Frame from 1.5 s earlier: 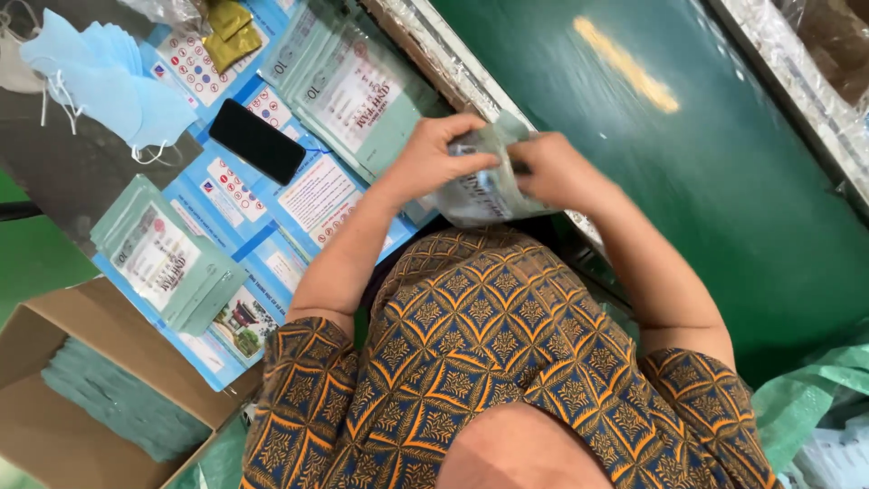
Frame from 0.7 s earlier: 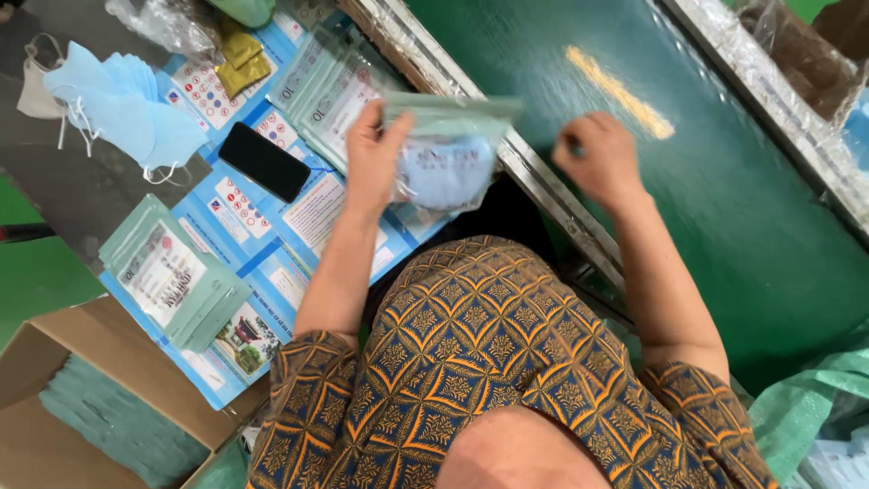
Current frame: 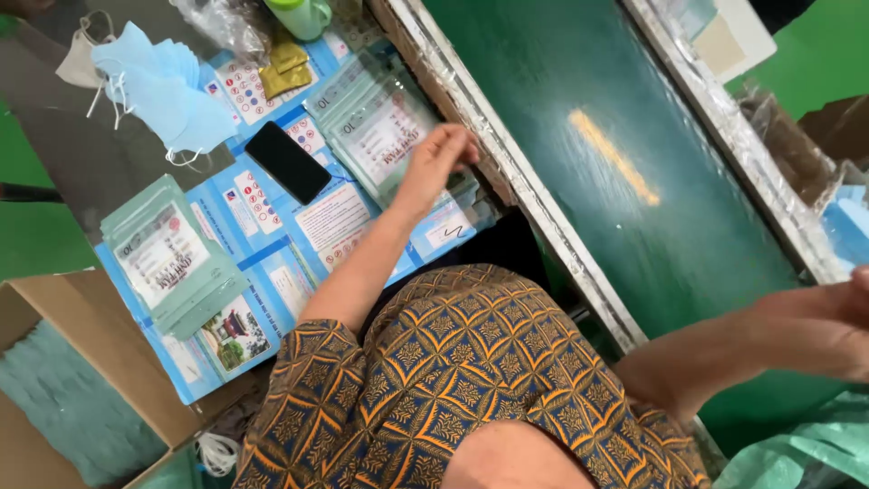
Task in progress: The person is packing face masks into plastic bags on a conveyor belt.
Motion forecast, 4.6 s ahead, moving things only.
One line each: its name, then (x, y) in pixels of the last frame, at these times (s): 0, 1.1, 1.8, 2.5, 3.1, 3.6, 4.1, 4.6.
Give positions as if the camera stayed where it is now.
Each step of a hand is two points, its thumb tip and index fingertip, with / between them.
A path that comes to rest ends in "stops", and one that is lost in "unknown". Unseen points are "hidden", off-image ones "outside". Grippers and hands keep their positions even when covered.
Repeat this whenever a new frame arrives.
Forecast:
left hand: (456, 134)/(469, 140) (549, 203)/(552, 191) (550, 200)/(553, 179) (558, 194)/(559, 178) (549, 204)/(556, 185) (554, 211)/(559, 191) stops

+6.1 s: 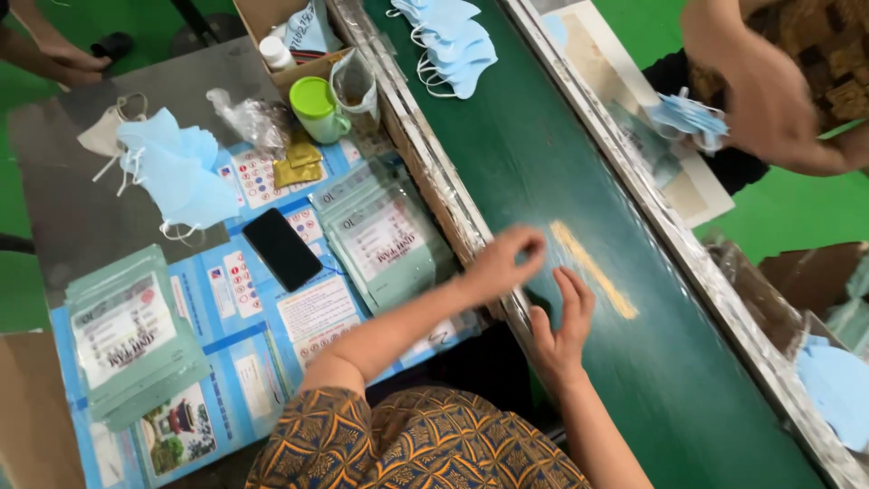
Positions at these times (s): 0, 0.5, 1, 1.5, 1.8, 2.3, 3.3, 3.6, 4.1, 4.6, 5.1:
stack of blue face masks: (451, 41) (446, 13) (535, 168) (558, 292) (563, 277) (561, 286) (598, 286) (574, 295) (480, 313) (503, 301) hidden
green plastic mask bag: (384, 244) (384, 244) (384, 244) (384, 244) (384, 244) (384, 244) (347, 243) (350, 241) (432, 247) (449, 329) (448, 348)
left hand: (542, 258)/(541, 242) (453, 51)/outside (521, 200)/(532, 188) (507, 316)/(524, 223) (517, 305)/(537, 240) (525, 320)/(538, 258) (364, 280)/(366, 268) (356, 283)/(356, 277) (425, 302)/(420, 291) (433, 303)/(423, 283) (450, 349)/(450, 321)
right hand: (533, 307)/(552, 273) (529, 295)/(548, 262) (517, 295)/(557, 264) (552, 314)/(587, 282) (532, 305)/(584, 278) (529, 308)/(572, 280) (591, 300)/(578, 289) (565, 304)/(565, 289) (474, 325)/(477, 301) (498, 326)/(496, 305) (461, 361)/(471, 349)

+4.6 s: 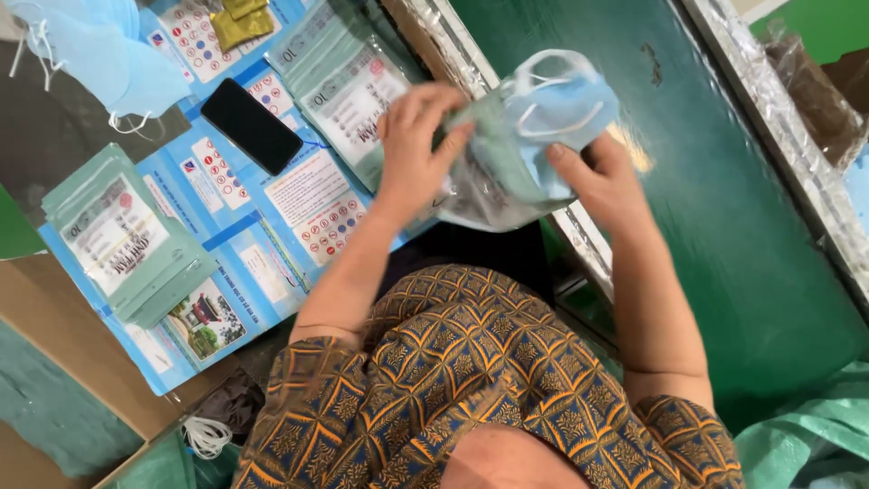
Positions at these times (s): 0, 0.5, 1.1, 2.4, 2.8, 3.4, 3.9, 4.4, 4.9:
green plastic mask bag: (492, 170) (493, 191) (486, 167) (495, 169) (476, 163) outside hidden hidden hidden
left hand: (475, 130)/(460, 106) (498, 185)/(496, 154) (487, 155)/(483, 146) (478, 154)/(476, 145) (471, 156)/(465, 150) (465, 101)/(468, 72) (482, 100)/(476, 58) (536, 141)/(538, 109) (524, 136)/(531, 125)
right hand: (554, 152)/(549, 127) (511, 200)/(521, 186) (511, 159)/(521, 150) (524, 156)/(523, 146) (516, 167)/(512, 158) outside (663, 150)/(678, 126) (575, 174)/(575, 167) (576, 158)/(575, 154)

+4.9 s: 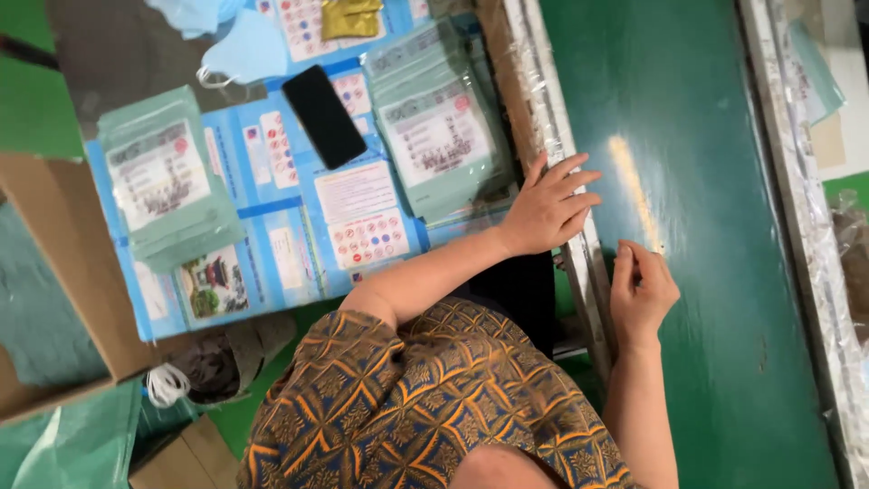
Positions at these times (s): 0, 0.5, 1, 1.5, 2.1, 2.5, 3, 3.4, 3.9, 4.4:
stack of blue face masks: outside outside (622, 80) (645, 222) (701, 227) (711, 206) (707, 229) (695, 216) (703, 231) (698, 227)
left hand: (583, 213)/(593, 205) (605, 11)/outside outside (632, 228)/(675, 144) (646, 263)/(679, 204) (644, 264)/(672, 201) (642, 276)/(684, 228) (653, 256)/(689, 206) (657, 253)/(694, 223) (658, 244)/(686, 234)
right hand: (625, 248)/(625, 244) (641, 234)/(641, 229) (647, 227)/(651, 219) (664, 241)/(675, 233) (630, 291)/(644, 288) (626, 293)/(683, 276) (640, 278)/(684, 261) (645, 271)/(718, 248) (678, 266)/(721, 250) (674, 274)/(771, 252)

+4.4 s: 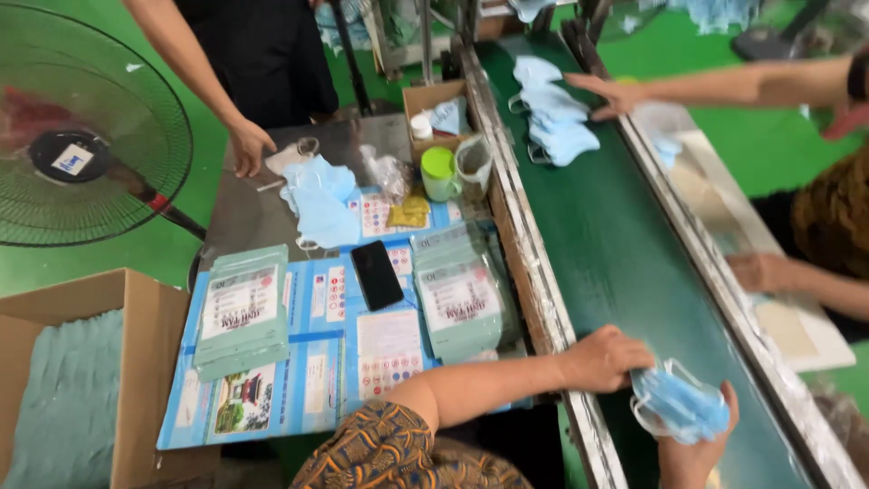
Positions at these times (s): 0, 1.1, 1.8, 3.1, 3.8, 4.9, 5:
stack of blue face masks: (679, 403) (664, 373) (653, 363) (662, 382) (685, 370) (679, 371) (678, 368)
green plastic mask bag: (458, 296) (458, 296) (458, 296) (458, 296) (475, 281) (502, 269) (502, 261)
left hand: (633, 379)/(651, 367) (771, 239)/(793, 225) (622, 359)/(647, 333) (630, 369)/(655, 337) (482, 299)/(490, 279) (496, 289)/(489, 287) (507, 282)/(510, 270)
right hand: (652, 408)/(721, 386) (644, 375)/(657, 367) (633, 363)/(642, 352) (637, 384)/(640, 362) (667, 373)/(665, 355) stops

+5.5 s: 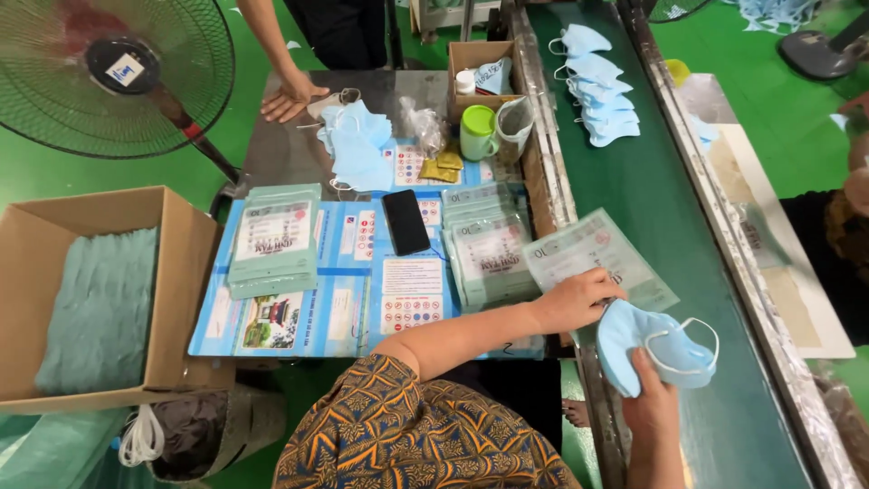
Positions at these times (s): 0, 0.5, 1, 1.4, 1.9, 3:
stack of blue face masks: (654, 348) (678, 347) (616, 361) hidden hidden hidden
green plastic mask bag: (597, 265) (590, 309) (559, 382) (551, 368) (577, 347) (578, 312)
left hand: (605, 305)/(623, 297) (628, 360)/(664, 314) (605, 336)/(605, 337) (599, 320)/(597, 319) (595, 331)/(597, 318) (598, 302)/(597, 279)
right hand: (639, 354)/(645, 335) (646, 346)/(651, 333) (604, 381)/(603, 359) (597, 366)/(592, 355) (621, 346)/(634, 327) (613, 339)/(623, 325)

